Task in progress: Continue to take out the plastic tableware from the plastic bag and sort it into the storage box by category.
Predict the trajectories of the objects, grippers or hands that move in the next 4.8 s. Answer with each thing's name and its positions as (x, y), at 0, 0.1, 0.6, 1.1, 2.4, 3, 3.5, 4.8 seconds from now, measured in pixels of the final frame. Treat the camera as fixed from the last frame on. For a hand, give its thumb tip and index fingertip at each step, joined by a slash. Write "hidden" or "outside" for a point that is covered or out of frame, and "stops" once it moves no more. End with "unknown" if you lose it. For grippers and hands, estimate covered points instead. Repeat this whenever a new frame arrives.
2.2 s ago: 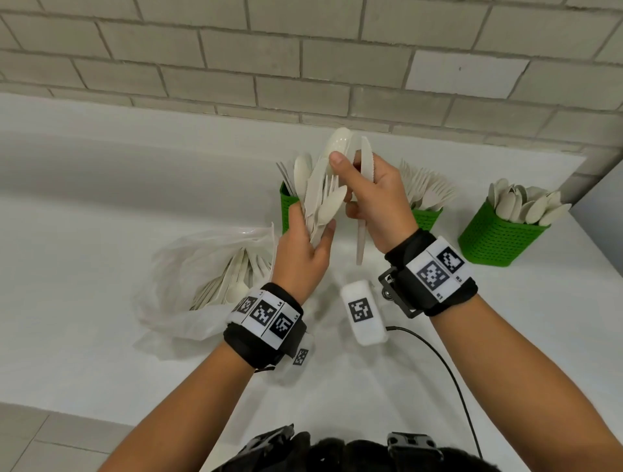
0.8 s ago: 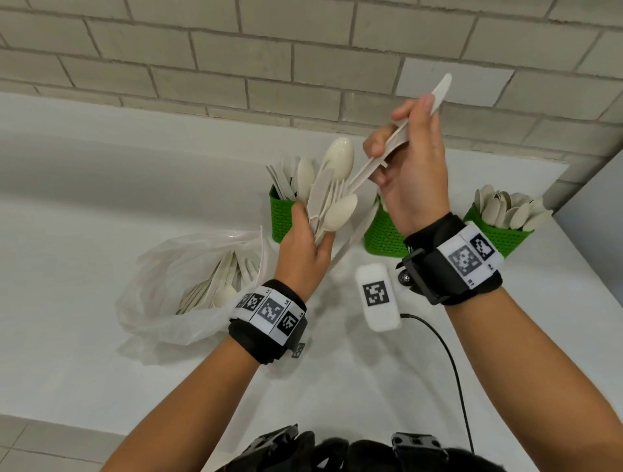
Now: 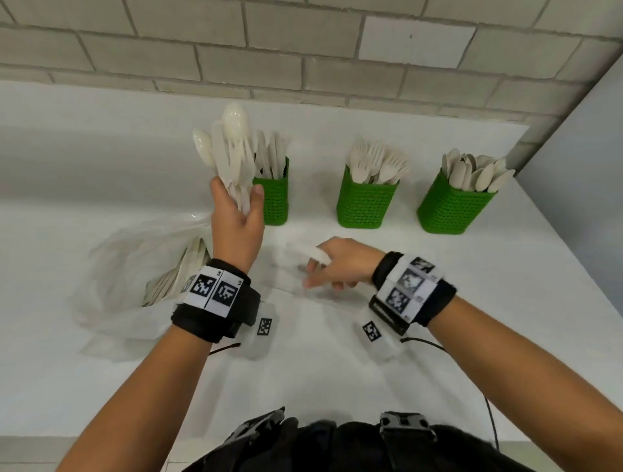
bunch of mixed white plastic cutlery: (230, 161) (227, 161) (238, 163) (277, 176) (281, 176) (272, 175) (228, 175) (177, 180)
bunch of white plastic knives: (317, 256) (300, 273) (311, 278) (358, 204) (368, 77) (329, 106) (353, 122) (295, 93)
left hand: (257, 183)/(238, 171) (253, 185)/(236, 172) (261, 191)/(247, 179) (276, 204)/(257, 179) (281, 198)/(262, 169) (269, 200)/(251, 166) (257, 170)/(258, 178) (200, 165)/(202, 164)
right hand: (304, 285)/(312, 276) (297, 304)/(302, 282) (307, 304)/(317, 281) (345, 224)/(347, 218) (338, 37)/(339, 81) (285, 101)/(290, 110) (359, 80)/(355, 83) (258, 98)/(260, 98)

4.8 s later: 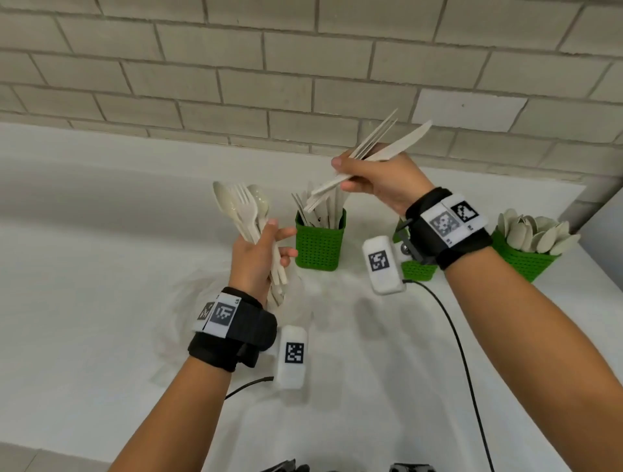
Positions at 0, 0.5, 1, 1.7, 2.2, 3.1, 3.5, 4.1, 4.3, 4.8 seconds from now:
bunch of mixed white plastic cutlery: (255, 229) (249, 228) (270, 228) (378, 250) (395, 264) (372, 263) (360, 258) (352, 256) (352, 260) (365, 241)
bunch of white plastic knives: (368, 161) (326, 203) hidden hidden hidden hidden hidden hidden hidden hidden
bunch of white plastic spoons: hidden hidden hidden (416, 232) (456, 232) (492, 210) (414, 239) (399, 229) (434, 220) (404, 231)
left hand: (276, 217)/(278, 216) (271, 221)/(272, 225) (297, 221)/(299, 233) (405, 249)/(419, 252) (413, 256)/(427, 268) (386, 249)/(401, 239) (379, 257)/(400, 246) (369, 245)/(386, 234) (364, 248)/(371, 260) (377, 255)/(369, 248)
right hand: (335, 164)/(337, 164) (311, 217)/(329, 205) (314, 183)/(312, 162) (397, 225)/(391, 245) (435, 216)/(429, 237) (460, 185)/(458, 209) (372, 240)/(382, 253) (372, 224)/(370, 234) (406, 202)/(412, 213) (352, 240)/(375, 228)

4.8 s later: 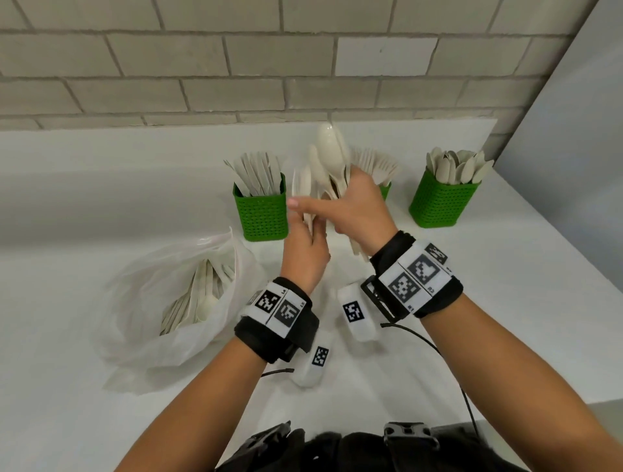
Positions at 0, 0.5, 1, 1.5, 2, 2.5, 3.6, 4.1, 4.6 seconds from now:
bunch of mixed white plastic cutlery: (305, 200) (317, 203) (325, 202) (330, 191) (341, 139) (356, 128) hidden hidden hidden
bunch of white plastic spoons: (338, 180) (373, 176) (367, 173) (402, 174) (448, 185) (463, 186) (463, 189) (471, 185) (516, 140)
left hand: (318, 211)/(311, 206) (334, 212)/(329, 218) (339, 210)/(331, 215) (347, 197)/(347, 185) (356, 142)/(358, 136) (375, 137)/(366, 138) (405, 140)/(371, 95) (387, 149)/(379, 140) (474, 142)/(432, 101)
right hand: (288, 198)/(310, 183) (345, 166)/(345, 173) (333, 172)/(340, 180) (374, 163)/(371, 164) (427, 170)/(425, 171) (447, 171)/(446, 172) (449, 178)/(446, 175) (458, 171)/(463, 174) (499, 119)/(507, 129)

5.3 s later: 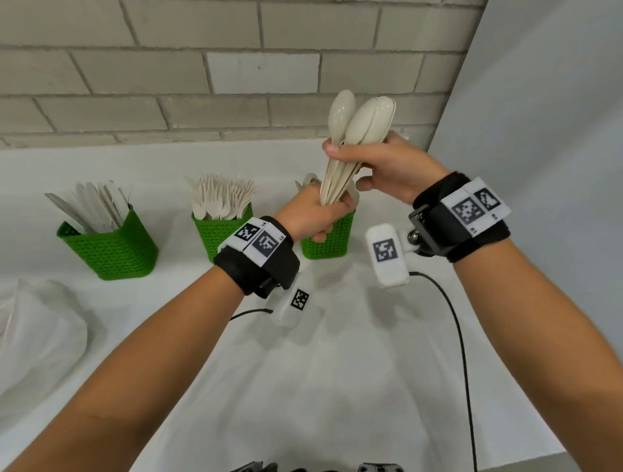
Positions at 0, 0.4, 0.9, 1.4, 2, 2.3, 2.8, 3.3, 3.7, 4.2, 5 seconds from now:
bunch of white plastic spoons: (350, 146) (369, 126) (338, 146) (334, 167) (327, 164) (323, 173) (326, 195) hidden hidden hidden hidden
single white plastic spoon: hidden hidden hidden hidden hidden hidden hidden (290, 196) (290, 196) (290, 196) (322, 147)
left hand: (345, 205)/(348, 205) (333, 209)/(300, 173) (334, 241)/(305, 202) (330, 241)/(309, 205) (331, 242)/(309, 206) (332, 242)/(309, 204) (332, 241)/(310, 203) (331, 239)/(310, 203) (330, 241)/(310, 204) (329, 242)/(314, 201) (329, 241)/(309, 206)
right hand: (326, 150)/(327, 147) (345, 128)/(349, 124) (324, 152)/(329, 153) (313, 178)/(318, 174) (313, 122)/(309, 112) (314, 126)/(303, 125) (308, 155)/(302, 153) (301, 182)/(292, 174) (343, 133)/(341, 140) (308, 186)/(302, 181) (341, 116)/(326, 126)

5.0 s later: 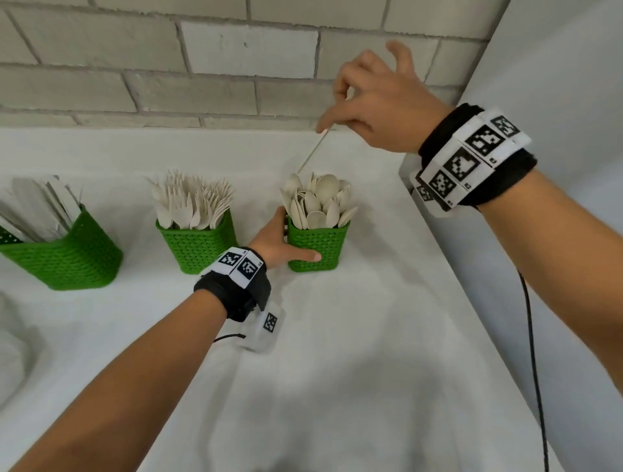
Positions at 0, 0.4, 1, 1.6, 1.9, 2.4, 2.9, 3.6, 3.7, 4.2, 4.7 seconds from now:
white plastic bag: (12, 350) (12, 350) (12, 350) (12, 350) (12, 350) (33, 376) (21, 364) outside outside outside outside
single white plastic spoon: (313, 151) (301, 197) hidden hidden hidden hidden hidden hidden hidden hidden hidden
left hand: (318, 255)/(298, 211) (320, 255)/(299, 212) (321, 258)/(282, 211) outside outside outside outside outside outside outside outside
right hand: (338, 113)/(320, 123) (333, 201)/(327, 198) (298, 190)/(290, 170) outside outside outside outside outside outside outside outside

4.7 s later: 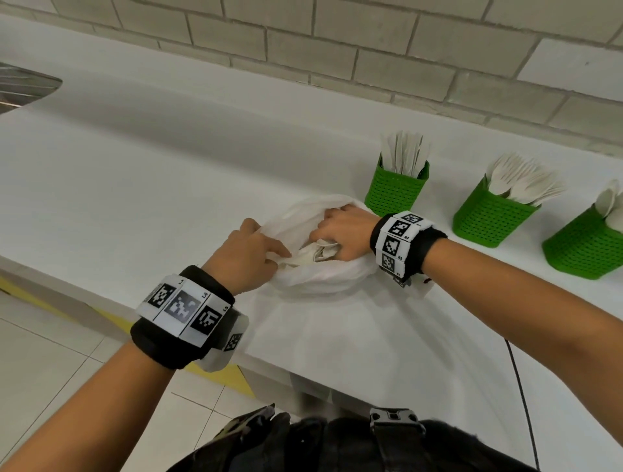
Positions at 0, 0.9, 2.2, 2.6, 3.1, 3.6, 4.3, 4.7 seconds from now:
bunch of white plastic forks, knives and spoons: (313, 253) (316, 241) (373, 164) (405, 132) (429, 158) (486, 173) (490, 182) (446, 176)
large cream plastic spoons: hidden hidden hidden hidden hidden (510, 152) (521, 163) (488, 148)
left hand: (273, 258)/(290, 249) (261, 239)/(272, 217) (385, 207)/(390, 160) (411, 160)/(415, 152) (450, 188)/(442, 189) (522, 179)/(531, 172) (518, 194)/(515, 178) (471, 187)/(477, 180)
right hand: (317, 256)/(306, 241) (324, 247)/(325, 246) (348, 156)/(335, 147) (384, 121)/(388, 100) (446, 52)/(443, 52) (513, 89)/(493, 100) (523, 140)/(513, 126) (477, 133)/(467, 142)

